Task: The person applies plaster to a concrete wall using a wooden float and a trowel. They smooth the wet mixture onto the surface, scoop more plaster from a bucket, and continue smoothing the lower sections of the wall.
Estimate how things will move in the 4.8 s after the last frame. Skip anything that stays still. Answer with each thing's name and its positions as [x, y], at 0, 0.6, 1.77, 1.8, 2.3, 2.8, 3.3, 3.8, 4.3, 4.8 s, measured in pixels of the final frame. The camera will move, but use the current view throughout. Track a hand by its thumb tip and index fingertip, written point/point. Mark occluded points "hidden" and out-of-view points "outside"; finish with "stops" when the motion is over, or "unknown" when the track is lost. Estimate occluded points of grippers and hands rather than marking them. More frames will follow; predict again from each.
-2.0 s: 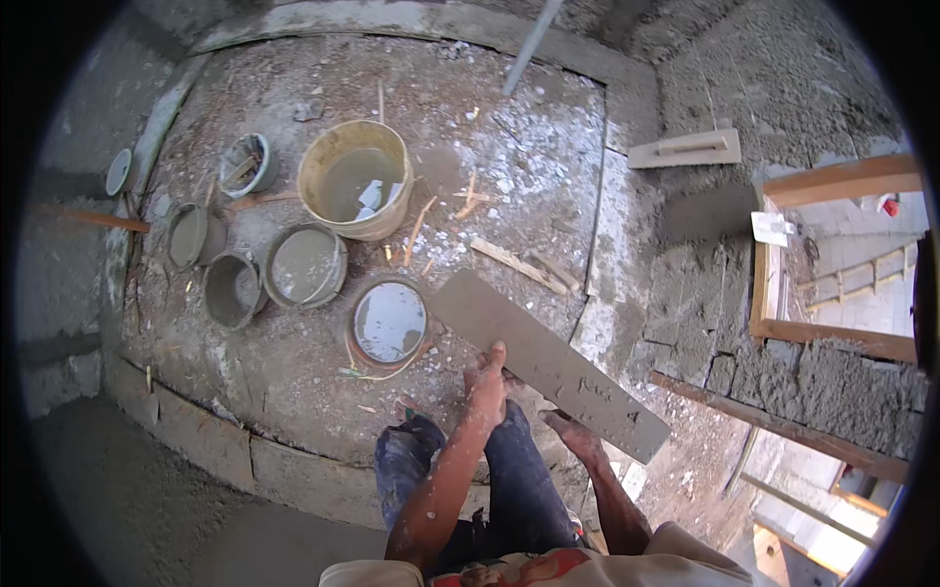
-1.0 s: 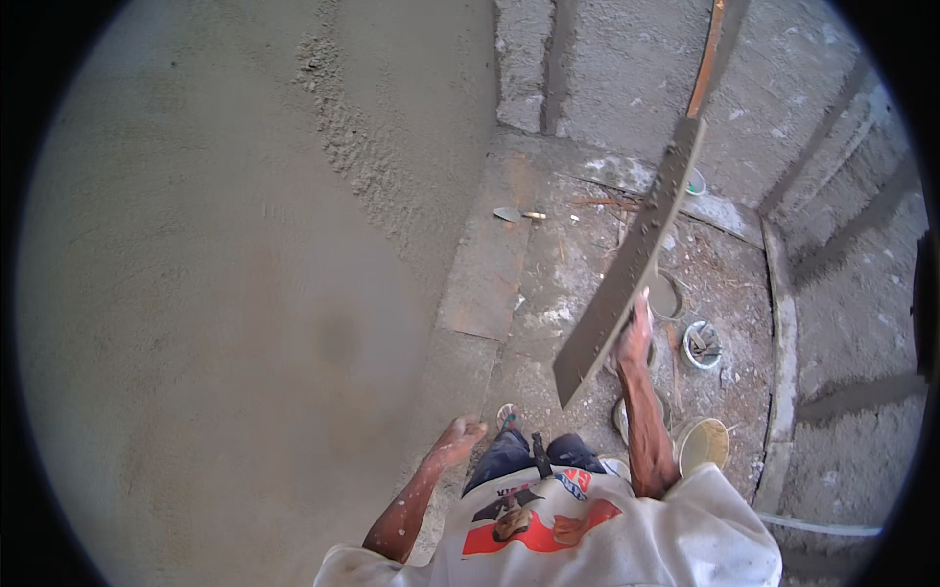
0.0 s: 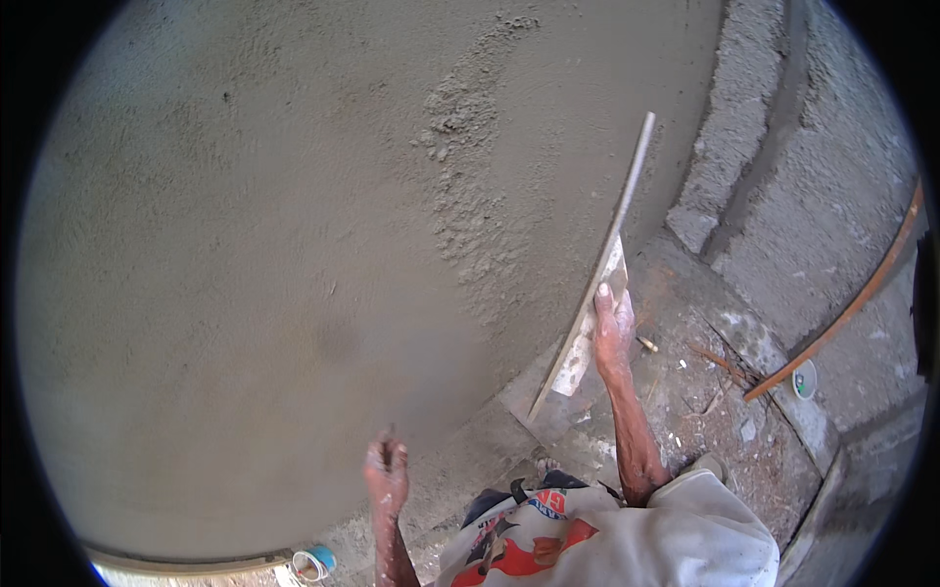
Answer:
long wooden plastering float: [605, 279] [396, 159] [321, 243] [328, 222] [508, 83] [444, 204] [449, 224] [541, 197] [495, 186] [437, 279]
left hand: [402, 449]/[389, 432] [117, 373]/[77, 367] [127, 371]/[87, 372] [129, 370]/[89, 373] [120, 368]/[80, 374] [129, 382]/[84, 385] [125, 353]/[81, 353] [125, 357]/[84, 354] [123, 358]/[79, 355] [135, 357]/[89, 354]
right hand: [605, 287]/[605, 279] [387, 222]/[426, 216] [338, 315]/[374, 286] [341, 305]/[378, 275] [525, 53]/[540, 69] [433, 258]/[468, 252] [431, 253]/[475, 251] [556, 178]/[569, 187] [496, 177]/[522, 180] [417, 312]/[455, 307]

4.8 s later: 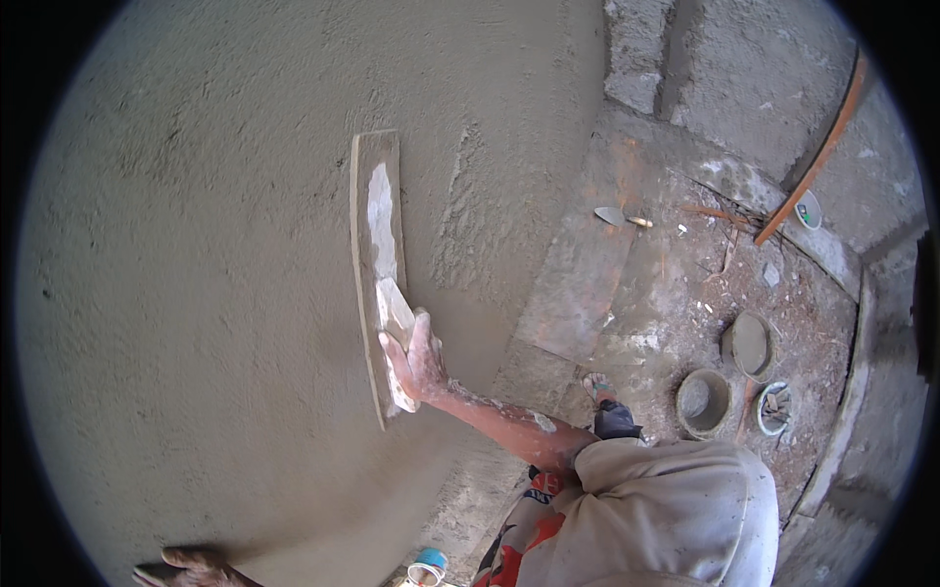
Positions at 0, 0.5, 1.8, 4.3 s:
long wooden plastering float: [383, 282] [502, 139] [505, 211] [452, 333]
right hand: [379, 332]/[419, 300] [508, 121]/[526, 121] [506, 202]/[527, 204] [474, 359]/[486, 342]

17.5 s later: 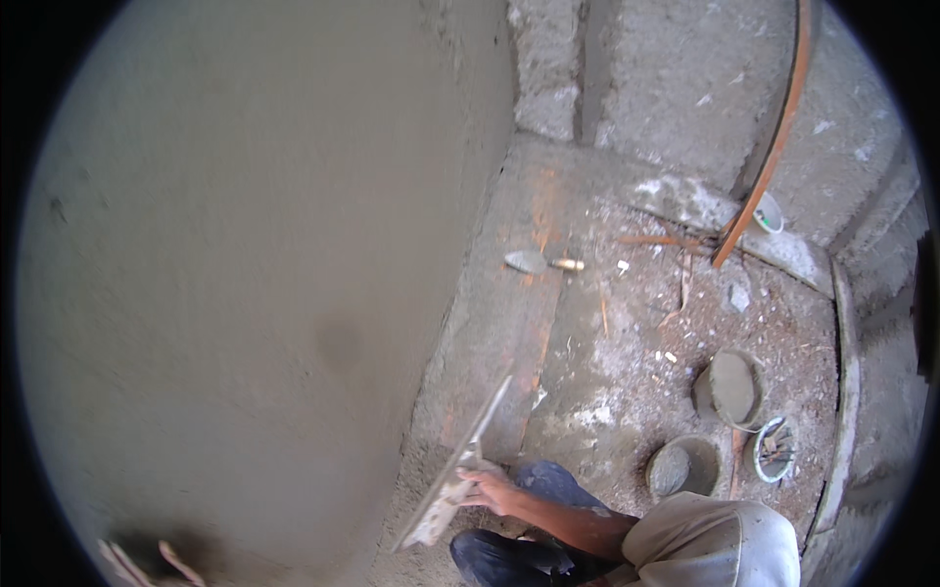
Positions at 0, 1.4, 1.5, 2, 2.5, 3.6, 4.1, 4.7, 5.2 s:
long wooden plastering float: [455, 470] [647, 98] [634, 65] outside outside outside [429, 56] [395, 72] [439, 83]
left hand: [158, 548]/[111, 545] [646, 133]/[617, 119] [645, 106]/[615, 98] [592, 18]/[564, 22] outside outside/[460, 3] [434, 48]/[439, 71] [390, 59]/[393, 91] [444, 74]/[456, 108]
right hand: [459, 473]/[457, 471] [716, 191]/[720, 194] [707, 190]/[709, 195] [681, 119]/[681, 124] outside outside stops

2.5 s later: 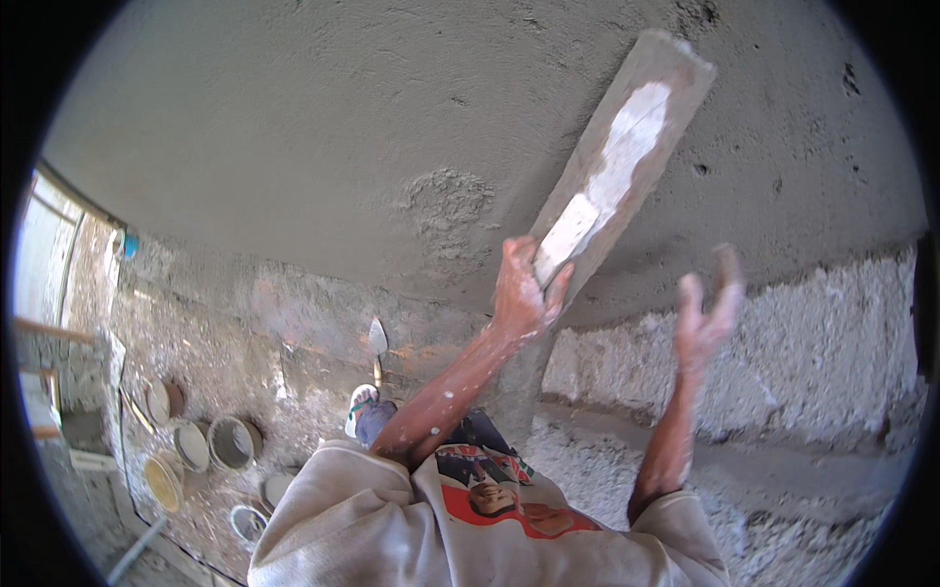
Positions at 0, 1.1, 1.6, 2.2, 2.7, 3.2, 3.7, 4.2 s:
long wooden plastering float: [599, 198] [500, 193] [406, 206] [329, 190] [382, 226] [495, 218] [485, 210] [487, 235]
left hand: [566, 268]/[539, 241] [550, 212]/[510, 219] [402, 208]/[398, 221] [312, 185]/[311, 197] [376, 229]/[366, 248] [538, 240]/[512, 246] [527, 252]/[512, 260] [474, 305]/[472, 306]
right hand: [691, 277]/[729, 252] [793, 107]/[834, 72] [782, 98]/[822, 52] [786, 96]/[831, 59] [781, 89]/[825, 52] [781, 98]/[829, 63] [544, 269]/[528, 244] [532, 282]/[525, 259]

